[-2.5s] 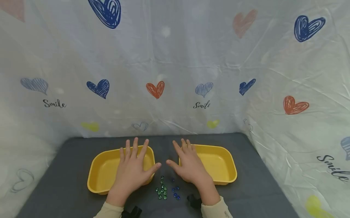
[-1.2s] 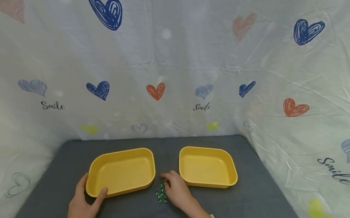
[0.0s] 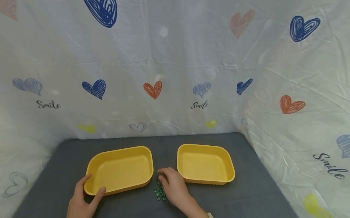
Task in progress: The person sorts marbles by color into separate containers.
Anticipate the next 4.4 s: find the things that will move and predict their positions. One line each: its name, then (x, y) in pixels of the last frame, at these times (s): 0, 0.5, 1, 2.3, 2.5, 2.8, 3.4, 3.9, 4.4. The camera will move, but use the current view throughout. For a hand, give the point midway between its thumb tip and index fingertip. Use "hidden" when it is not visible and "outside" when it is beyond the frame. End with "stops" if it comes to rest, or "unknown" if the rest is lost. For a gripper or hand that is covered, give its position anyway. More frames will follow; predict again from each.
green glass marble: (160, 175) (152, 169) (140, 169) (109, 192) stops
right hand: (156, 175) (148, 168) (136, 167) (136, 170) (137, 168) (141, 165) (155, 172) (155, 180) (154, 186)

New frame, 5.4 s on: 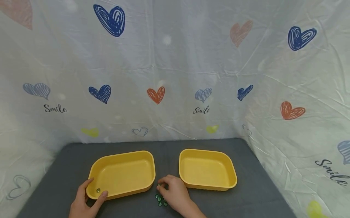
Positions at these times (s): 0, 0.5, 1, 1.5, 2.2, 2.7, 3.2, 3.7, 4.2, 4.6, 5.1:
green glass marble: (160, 185) (160, 181) (156, 173) (147, 168) (147, 169) (146, 181) stops
right hand: (155, 187) (156, 183) (153, 174) (140, 170) (140, 171) (140, 172) (140, 173) (145, 172) (154, 172) (154, 187) (152, 198)

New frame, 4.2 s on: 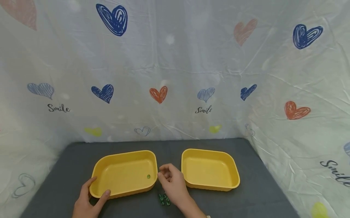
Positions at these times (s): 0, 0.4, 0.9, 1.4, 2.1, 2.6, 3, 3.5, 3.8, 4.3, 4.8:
green glass marble: hidden hidden hidden (159, 198) (159, 196) (158, 190) (154, 181) (149, 174) (146, 168) (146, 169) (117, 186)
right hand: (157, 171) (156, 187) (154, 197) (154, 200) (154, 198) (155, 190) (154, 182) (146, 175) (142, 172) stops

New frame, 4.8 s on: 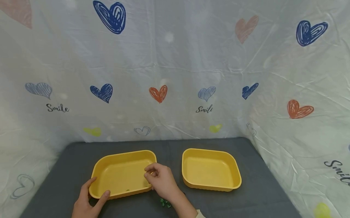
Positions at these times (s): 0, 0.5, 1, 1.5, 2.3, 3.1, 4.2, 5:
green glass marble: hidden hidden hidden (166, 194) (166, 194) (166, 194) (165, 193) (162, 178)
right hand: (142, 173) (142, 174) (148, 173) (157, 181) (165, 194) (163, 197) (161, 194) (158, 178)

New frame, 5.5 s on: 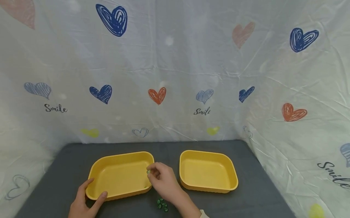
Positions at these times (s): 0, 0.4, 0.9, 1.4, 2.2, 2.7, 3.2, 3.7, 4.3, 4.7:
green glass marble: (149, 171) (141, 172) (139, 174) (138, 179) (136, 187) stops
right hand: (145, 173) (138, 173) (137, 174) (139, 174) (137, 174) (139, 174) (148, 175) (158, 184) (158, 197) (158, 200)

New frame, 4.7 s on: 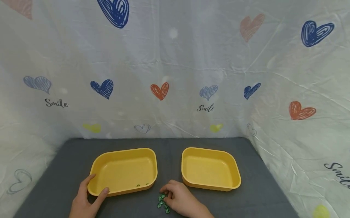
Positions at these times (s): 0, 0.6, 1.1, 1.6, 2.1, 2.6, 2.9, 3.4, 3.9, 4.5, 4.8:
green glass marble: (163, 196) (163, 195) (163, 193) (163, 191) (164, 185) (165, 178) (162, 172) (152, 164) (144, 164) (130, 179) (130, 179)
right hand: (160, 197) (159, 197) (159, 196) (159, 193) (161, 186) (161, 178) (158, 173) (148, 165) (140, 165) stops

